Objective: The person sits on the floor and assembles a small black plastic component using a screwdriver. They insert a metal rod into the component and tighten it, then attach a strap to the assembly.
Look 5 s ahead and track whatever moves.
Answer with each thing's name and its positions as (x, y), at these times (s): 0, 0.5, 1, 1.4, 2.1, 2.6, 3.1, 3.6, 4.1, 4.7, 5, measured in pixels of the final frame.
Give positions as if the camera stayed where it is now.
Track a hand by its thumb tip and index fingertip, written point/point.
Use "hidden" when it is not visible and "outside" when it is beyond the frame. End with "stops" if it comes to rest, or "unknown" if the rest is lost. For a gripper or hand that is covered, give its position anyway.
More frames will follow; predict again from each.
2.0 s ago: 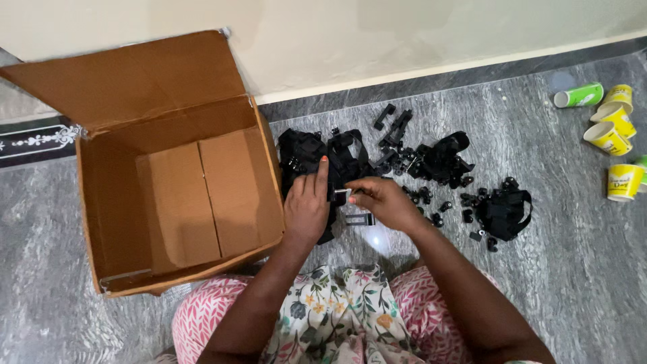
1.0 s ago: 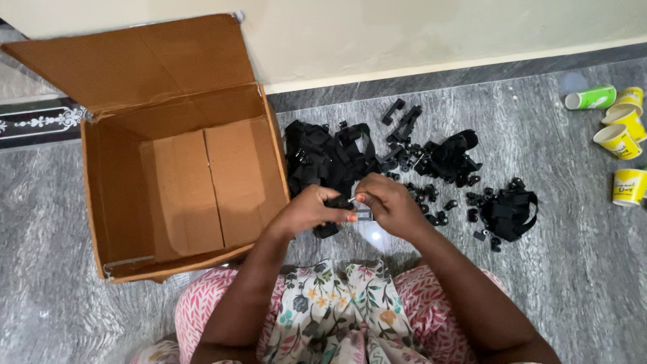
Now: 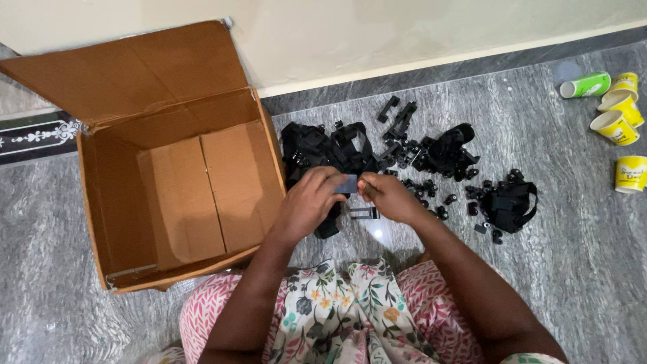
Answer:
left hand: (344, 200)/(345, 176) (332, 186)/(336, 179) (331, 191)/(324, 160) (336, 192)/(321, 154) (341, 194)/(341, 167) (343, 196)/(346, 168) (332, 193)/(331, 164) (337, 194)/(333, 167) (335, 196)/(332, 169) (328, 199)/(334, 173) (329, 195)/(338, 178)
right hand: (357, 181)/(365, 195) (365, 191)/(359, 188) (368, 179)/(375, 181) (378, 178)/(370, 165) (349, 197)/(342, 195) (349, 202)/(345, 199) (385, 159)/(367, 170) (384, 175)/(365, 168) (378, 171)/(370, 165) (380, 174)/(374, 171) (377, 175)/(371, 177)

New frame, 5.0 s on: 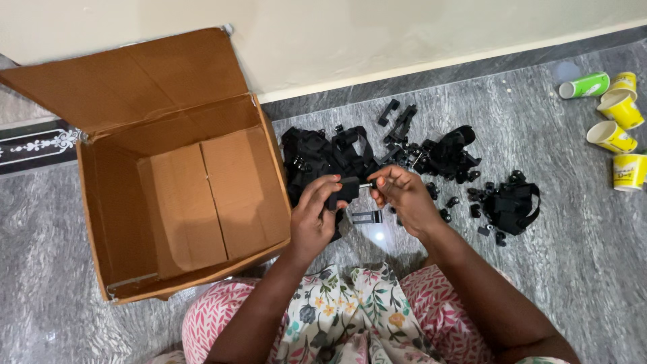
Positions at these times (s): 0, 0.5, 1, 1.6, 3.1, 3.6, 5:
black plastic clamp with metal thumbscrew: (346, 190) (355, 190) (359, 218) (358, 223) (346, 207) (351, 210) (334, 197)
left hand: (330, 200)/(339, 184) (333, 209)/(348, 193) (352, 199)/(351, 203) (348, 207)/(344, 205) (339, 200)/(328, 194) (345, 207)/(338, 207) (325, 186)/(316, 184)
right hand: (378, 179)/(371, 181) (379, 178)/(373, 190) (394, 180)/(363, 186) (390, 179)/(364, 206) (371, 187)/(378, 210) (361, 183)/(370, 205) (368, 190)/(358, 190)

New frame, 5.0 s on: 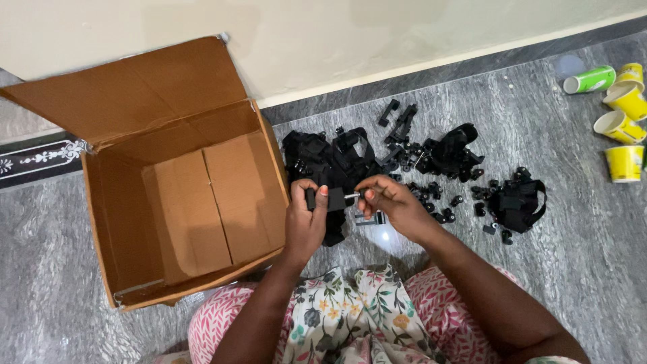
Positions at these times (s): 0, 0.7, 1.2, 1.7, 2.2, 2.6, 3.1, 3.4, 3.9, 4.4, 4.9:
left hand: (323, 188)/(315, 187) (326, 193)/(315, 188) (328, 195)/(317, 189) stops
right hand: (368, 192)/(358, 192) (368, 202)/(362, 192) (376, 199)/(367, 184) (375, 188)/(363, 185) (363, 189)/(356, 197) (364, 190)/(358, 196) (370, 197)/(367, 187) (364, 198)/(358, 192) (369, 189)/(362, 192) (357, 183)/(348, 205) (360, 189)/(356, 197)

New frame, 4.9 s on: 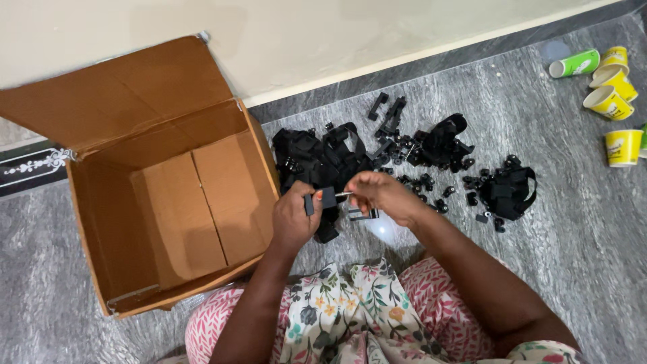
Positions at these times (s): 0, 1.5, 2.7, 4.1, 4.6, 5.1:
right hand: (350, 184)/(347, 192) (359, 182)/(348, 188) (356, 194)/(350, 189) (354, 199)/(355, 191) (357, 187)/(351, 188) (358, 196)/(354, 185)

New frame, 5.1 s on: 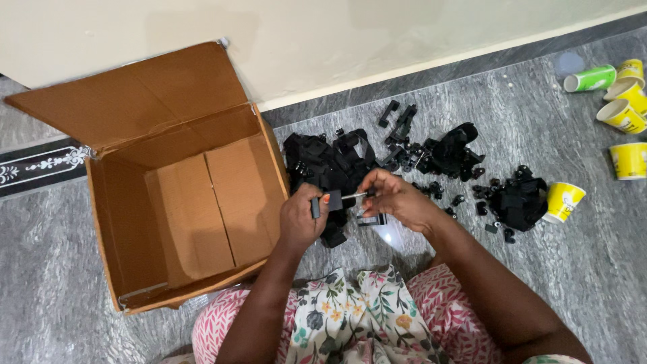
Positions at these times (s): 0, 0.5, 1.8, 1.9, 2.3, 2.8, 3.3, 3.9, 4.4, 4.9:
left hand: (328, 197)/(318, 194) (325, 195)/(315, 192) (325, 196)/(316, 196) (324, 194)/(314, 192) (321, 194)/(311, 190) (322, 192)/(311, 189) (321, 183)/(328, 198) (339, 213)/(315, 159) (320, 188)/(317, 169) (340, 203)/(323, 167)
right hand: (366, 200)/(363, 189) (366, 201)/(364, 188) (360, 191)/(355, 195) (359, 198)/(356, 192) (362, 181)/(356, 203) (363, 181)/(356, 204) (373, 199)/(360, 197) (374, 186)/(376, 185) stops

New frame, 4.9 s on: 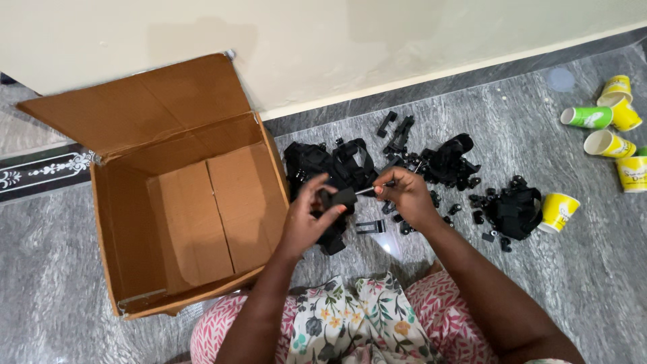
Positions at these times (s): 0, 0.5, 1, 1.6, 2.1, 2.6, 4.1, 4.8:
left hand: (342, 208)/(325, 173) (349, 213)/(339, 187) (352, 228)/(341, 192) (307, 187)/(345, 206) (329, 199)/(325, 181) (354, 218)/(351, 196) (351, 219)/(346, 192) (349, 219)/(342, 184)

